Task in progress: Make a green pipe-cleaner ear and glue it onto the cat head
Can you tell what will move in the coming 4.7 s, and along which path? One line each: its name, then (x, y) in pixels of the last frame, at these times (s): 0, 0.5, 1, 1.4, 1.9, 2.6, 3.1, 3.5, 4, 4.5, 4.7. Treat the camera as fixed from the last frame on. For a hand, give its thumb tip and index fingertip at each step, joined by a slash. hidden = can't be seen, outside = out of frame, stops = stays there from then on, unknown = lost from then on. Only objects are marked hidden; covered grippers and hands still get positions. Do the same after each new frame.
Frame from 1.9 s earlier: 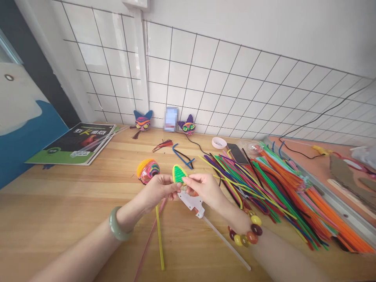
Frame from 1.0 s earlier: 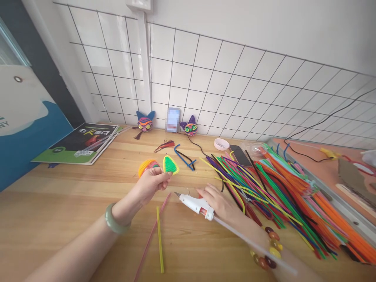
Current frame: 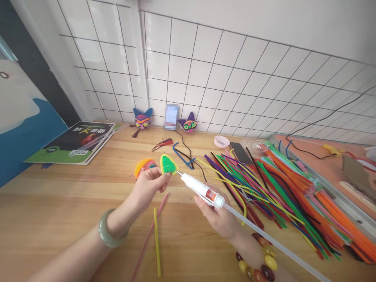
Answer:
white hot glue gun: (203, 191) (203, 189) (203, 189) (203, 189) (203, 190) (203, 191) (205, 189) (203, 191) (205, 190) (209, 187) (212, 189)
right hand: (198, 197)/(199, 202) (197, 197)/(199, 202) (197, 198)/(204, 205) (197, 198)/(204, 206) (197, 199)/(205, 206) (197, 199)/(205, 206) (198, 199)/(204, 207) (197, 199)/(205, 208) (198, 200)/(206, 208) (203, 195)/(204, 204) (205, 195)/(202, 196)

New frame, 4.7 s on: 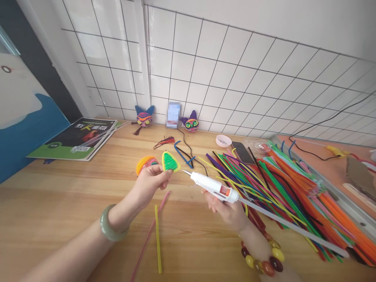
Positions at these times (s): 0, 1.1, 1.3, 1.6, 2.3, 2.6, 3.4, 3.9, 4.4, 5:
green pipe-cleaner ear with yellow border: (170, 162) (186, 180) (187, 183) (187, 183) (186, 185) (186, 185) (190, 194) stops
white hot glue gun: (214, 187) (201, 211) stops
left hand: (174, 172)/(169, 179) (188, 190)/(183, 197) (190, 192)/(184, 199) (191, 193)/(185, 200) (190, 196)/(186, 202) (190, 196)/(185, 201) (192, 206)/(187, 212) (192, 205)/(186, 211) (194, 204)/(191, 204) (192, 203)/(190, 205)
right hand: (207, 194)/(204, 195) (198, 191)/(192, 191) (198, 192)/(193, 196) (198, 194)/(193, 199) (198, 194)/(193, 197) (196, 195)/(192, 198) (197, 195)/(190, 197) (195, 195)/(197, 207) (197, 194)/(200, 208) (198, 195)/(202, 210)

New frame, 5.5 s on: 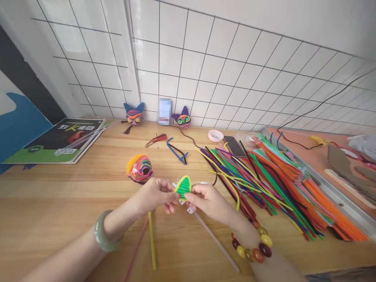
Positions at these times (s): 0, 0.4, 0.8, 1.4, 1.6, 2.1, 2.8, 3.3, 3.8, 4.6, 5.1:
green pipe-cleaner ear with yellow border: (184, 187) (186, 189) (186, 189) (187, 190) (186, 190) (185, 188) (188, 186) (187, 185) (184, 179) (182, 173) (182, 172)
left hand: (184, 196)/(178, 200) (184, 199)/(183, 199) (183, 199)/(183, 199) (181, 198)/(185, 198) (181, 198)/(183, 199) (181, 196)/(181, 195) (182, 193)/(185, 188) (181, 192)/(183, 176) (179, 185)/(178, 170) (178, 181)/(173, 165) (178, 181)/(174, 166)
right hand: (185, 194)/(188, 205) (187, 195)/(191, 207) (187, 196)/(190, 207) (189, 196)/(192, 207) (188, 196)/(191, 208) (188, 195)/(191, 206) (190, 192)/(192, 205) (193, 187)/(192, 204) (196, 182)/(193, 197) (200, 177)/(201, 189) (203, 175)/(204, 183)

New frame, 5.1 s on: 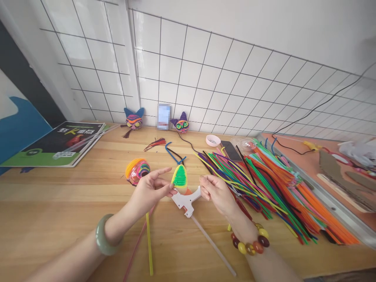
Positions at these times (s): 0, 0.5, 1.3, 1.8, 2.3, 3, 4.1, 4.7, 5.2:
green pipe-cleaner ear with yellow border: (180, 176) (183, 182) (183, 180) (185, 183) (183, 182) (178, 175) (184, 183) (179, 176) (189, 195)
left hand: (176, 185)/(172, 170) (179, 190)/(176, 173) (178, 188)/(175, 172) (180, 191)/(177, 174) (179, 190)/(175, 173) (174, 183)/(170, 167) (180, 191)/(176, 173) (177, 184)/(172, 169) (182, 200)/(182, 176)
right hand: (200, 179)/(201, 187) (188, 189)/(186, 200) (188, 199)/(182, 199) (201, 178)/(196, 181) (200, 183)/(201, 184) (198, 188)/(202, 187) (191, 189)/(185, 189) (223, 168)/(225, 165) (195, 190)/(188, 187)

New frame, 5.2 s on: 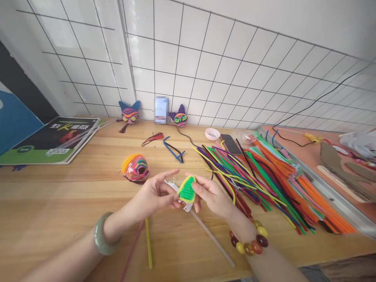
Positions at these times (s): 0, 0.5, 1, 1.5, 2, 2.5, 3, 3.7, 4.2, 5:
green pipe-cleaner ear with yellow border: (187, 190) (180, 178) (175, 169) (180, 175) (179, 175) (179, 174) (179, 174) (183, 178) (184, 181) (185, 183)
left hand: (180, 196)/(180, 171) (173, 185)/(172, 164) (170, 177)/(165, 159) (175, 182)/(170, 164) (175, 182)/(169, 163) (175, 182)/(169, 163) (174, 181)/(169, 163) (176, 189)/(179, 177) (178, 191)/(181, 180) (179, 191)/(181, 179)
right hand: (194, 185)/(187, 182) (252, 153)/(250, 165) (241, 157)/(241, 160) (208, 172)/(208, 182) (205, 175)/(200, 179) (203, 175)/(202, 182) (204, 175)/(203, 182) (196, 183)/(190, 172) (194, 187)/(186, 174) (193, 186)/(188, 169)

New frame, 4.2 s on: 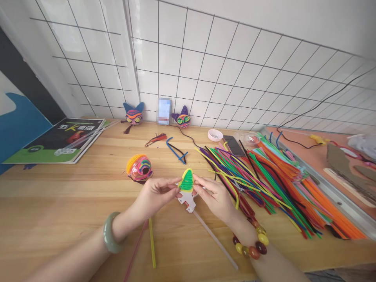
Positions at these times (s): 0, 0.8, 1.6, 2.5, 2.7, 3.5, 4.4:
green pipe-cleaner ear with yellow border: (187, 181) (188, 183) (190, 185) (189, 189) (187, 192) (175, 184) (180, 189)
left hand: (181, 191)/(184, 180) (182, 191)/(185, 180) (184, 194)/(185, 190) (182, 190)/(188, 196) (185, 198)/(185, 199) (183, 191)/(179, 179) (187, 196)/(188, 196)
right hand: (197, 187)/(189, 175) (196, 186)/(191, 170) (189, 193)/(186, 185) (189, 197)/(185, 190) (187, 202)/(181, 188) (190, 195)/(186, 181) (190, 195)/(184, 187)

